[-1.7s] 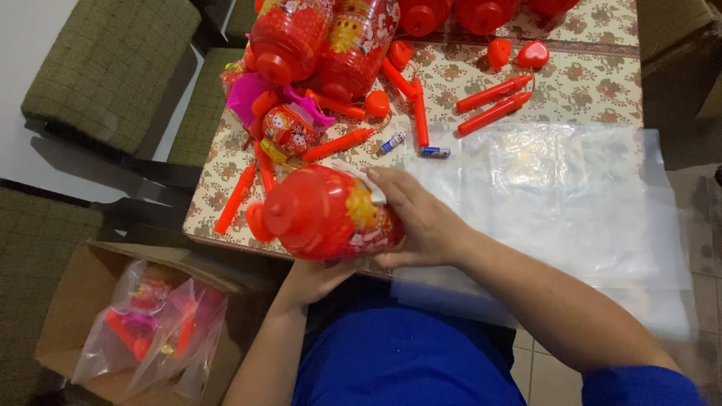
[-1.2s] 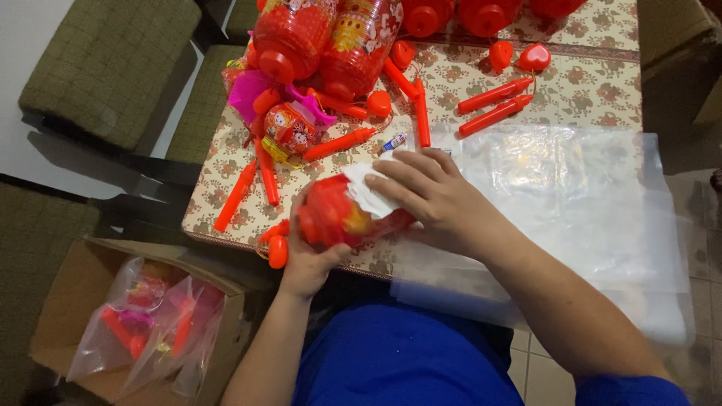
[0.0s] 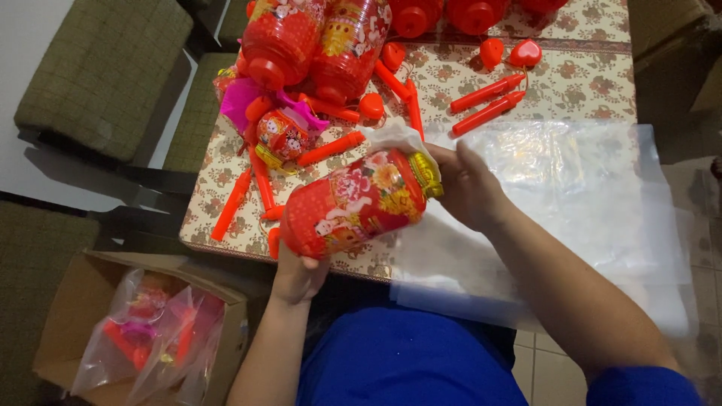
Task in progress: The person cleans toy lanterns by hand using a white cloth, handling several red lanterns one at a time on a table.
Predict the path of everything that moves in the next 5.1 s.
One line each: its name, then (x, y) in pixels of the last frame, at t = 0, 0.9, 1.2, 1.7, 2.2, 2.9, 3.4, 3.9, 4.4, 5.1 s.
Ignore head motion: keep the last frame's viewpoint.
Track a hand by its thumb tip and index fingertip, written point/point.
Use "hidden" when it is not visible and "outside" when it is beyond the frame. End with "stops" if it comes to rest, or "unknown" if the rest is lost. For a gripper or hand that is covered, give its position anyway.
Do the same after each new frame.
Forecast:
red toy lantern with yellow tassel: (354, 203) (331, 181) (351, 211) (351, 209) (369, 225) (360, 221) (361, 207) (369, 210) (380, 218) (386, 215)
white cloth: (397, 140) (408, 157) (386, 151) (383, 170) (348, 219) (361, 196) (357, 183) (349, 200) (368, 184) (383, 176)
left hand: (330, 267)/(314, 190) (303, 240)/(298, 188) (346, 268)/(303, 187) (330, 254)/(303, 191) (352, 281)/(313, 203) (358, 268)/(305, 192) (360, 261)/(300, 192) (367, 278)/(317, 209) (380, 281)/(337, 202) (390, 279)/(346, 206)
right hand: (462, 145)/(396, 145) (400, 183)/(394, 170) (405, 192)/(393, 152) (381, 240)/(379, 167) (374, 287)/(347, 225) (371, 245)/(353, 195) (366, 257)/(354, 184) (365, 274)/(349, 200) (368, 245)/(366, 182) (376, 227)/(379, 171)

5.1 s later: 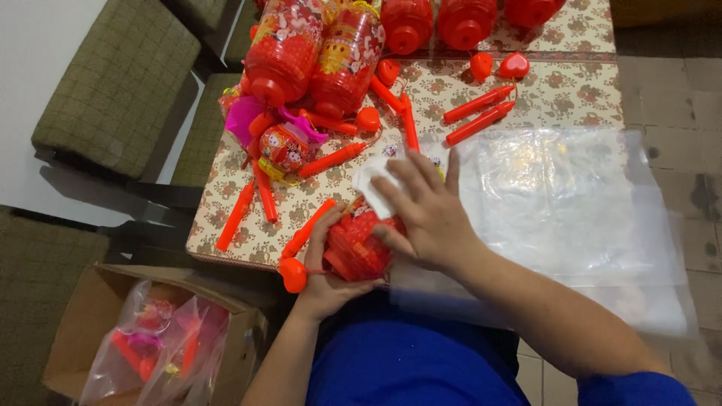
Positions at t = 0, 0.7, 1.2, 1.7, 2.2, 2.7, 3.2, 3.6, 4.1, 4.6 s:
red toy lantern with yellow tassel: (381, 222) (385, 217) (384, 214) (384, 213) (386, 217) (376, 212) (369, 216) (354, 217) (344, 221) (333, 218)
white cloth: (377, 185) (341, 240) (339, 239) (350, 226) (356, 232) (347, 226) (347, 207) (359, 192) (374, 182) (366, 195)
left hand: (387, 284)/(343, 215) (380, 286)/(338, 220) (382, 283)/(335, 216) (383, 281)/(344, 212) (374, 280)/(330, 209) (377, 275)/(322, 199) (369, 271)/(312, 200) (340, 252)/(311, 203) (280, 247)/(318, 199) (311, 253)/(310, 196)
right hand: (371, 233)/(373, 180) (359, 303)/(333, 239) (354, 280)/(331, 241) (354, 278)/(348, 237) (360, 283)/(350, 246) (357, 279)/(343, 236) (356, 261)/(341, 208) (364, 255)/(349, 193) (374, 250)/(357, 187) (372, 244)/(351, 211)

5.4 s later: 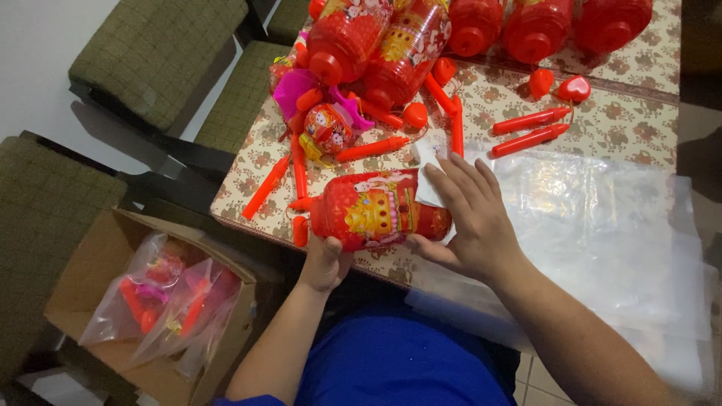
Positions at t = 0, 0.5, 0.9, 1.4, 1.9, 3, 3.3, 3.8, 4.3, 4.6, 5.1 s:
red toy lantern with yellow tassel: (379, 210) (378, 214) (371, 214) (379, 215) (375, 208) (388, 216) (392, 217) stops
white cloth: (431, 169) (420, 188) (410, 197) (409, 195) (418, 178) (409, 185) (389, 207) (414, 194) stops
left hand: (333, 239)/(349, 185) (370, 262)/(369, 203) (393, 260)/(374, 224) (367, 246)/(348, 188) (364, 235)/(345, 183) (383, 252)/(354, 194) (378, 261)/(346, 190) (385, 268)/(348, 186) (378, 259)/(346, 181) (381, 269)/(351, 188) (385, 259)/(346, 186)
right hand: (405, 237)/(427, 167) (400, 262)/(415, 178) (395, 256)/(397, 191) (401, 253)/(389, 196) (404, 236)/(401, 178) (392, 248)/(399, 179) (386, 264)/(380, 202) (405, 258)/(403, 183) (410, 254)/(401, 187) (417, 260)/(405, 183) (405, 259)/(403, 187)

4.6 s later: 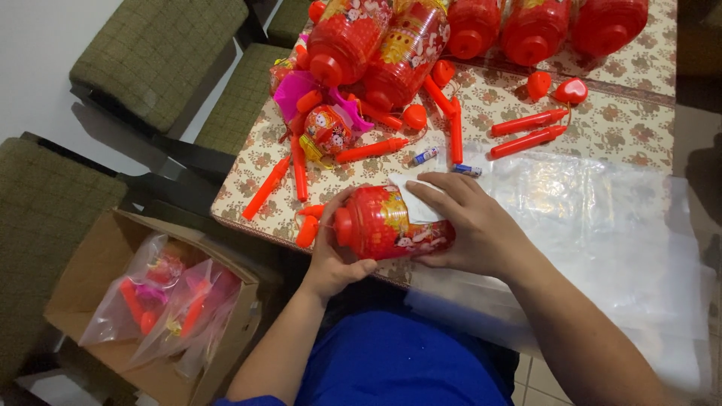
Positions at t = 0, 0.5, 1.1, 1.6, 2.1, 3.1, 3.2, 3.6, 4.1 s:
red toy lantern with yellow tassel: (394, 222) (394, 219) (398, 219) (416, 218) (415, 217) (417, 217) (415, 217) (401, 214) (396, 211)
white cloth: (419, 197) (414, 195) (418, 195) (392, 216) (392, 221) (387, 223) (399, 205) (423, 163) (405, 173)
left hand: (382, 269)/(351, 188) (385, 259)/(346, 186) (391, 261)/(359, 191) (395, 281)/(362, 196) (399, 283)/(365, 200) (400, 286)/(368, 202) (403, 284)/(373, 196) (402, 274)/(363, 186) (393, 265)/(351, 187)
right hand: (417, 260)/(405, 183) (406, 259)/(403, 187) (416, 249)/(404, 187) (386, 275)/(382, 212) (380, 272)/(382, 220) (378, 274)/(382, 209) (385, 277)/(394, 191) (437, 183)/(427, 154) (412, 216)/(391, 188)

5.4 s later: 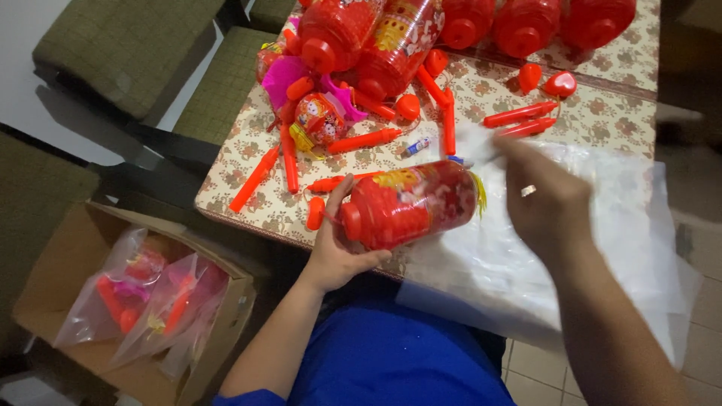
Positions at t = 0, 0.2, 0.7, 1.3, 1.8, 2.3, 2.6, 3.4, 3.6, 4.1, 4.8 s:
red toy lantern with yellow tassel: (410, 204) (404, 211) (401, 237) (444, 213) (457, 215) (474, 200) stops
white cloth: (476, 147) (428, 175) (429, 188) (455, 174) (460, 177) (346, 195) (342, 199) (346, 204) (346, 205) (349, 189) (351, 203)
left hand: (385, 256)/(352, 179) (392, 266)/(361, 177) (395, 289)/(380, 197) (332, 207)/(345, 178) (351, 207)/(354, 187) (354, 213)/(356, 189) (348, 213)/(352, 182) (346, 225)/(353, 191) (352, 232)/(347, 185) (351, 216)/(345, 185) (354, 224)/(360, 197)
right hand: (512, 161)/(499, 141) (417, 220)/(412, 190) (421, 268)/(397, 197) (453, 246)/(442, 179) (466, 209)/(456, 172) (356, 224)/(338, 198) (355, 222)/(344, 200) (367, 214)/(355, 196) (370, 213)/(353, 198) (370, 199)/(352, 172) (372, 216)/(351, 194)

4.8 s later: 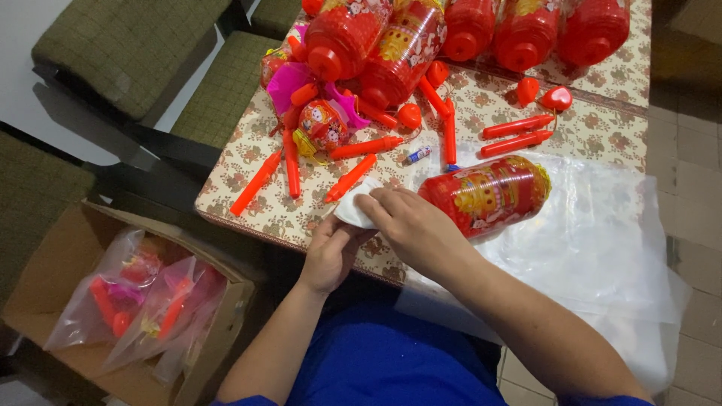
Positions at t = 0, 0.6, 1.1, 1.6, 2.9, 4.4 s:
red toy lantern with yellow tassel: (483, 197) (483, 197) (483, 197) (542, 188) (343, 131) (304, 142)
white cloth: (357, 205) (372, 214) (573, 188) hidden (408, 207) (405, 207)
left hand: (357, 226)/(364, 199) (347, 219)/(358, 190) (354, 214)/(347, 198) (483, 249)/(485, 178) (302, 211)/(308, 155) (286, 220)/(297, 167)
right hand: (377, 218)/(356, 196) (385, 227)/(359, 214) (584, 207)/(575, 182) (542, 243)/(545, 219) (409, 236)/(410, 190) (411, 153)/(405, 142)

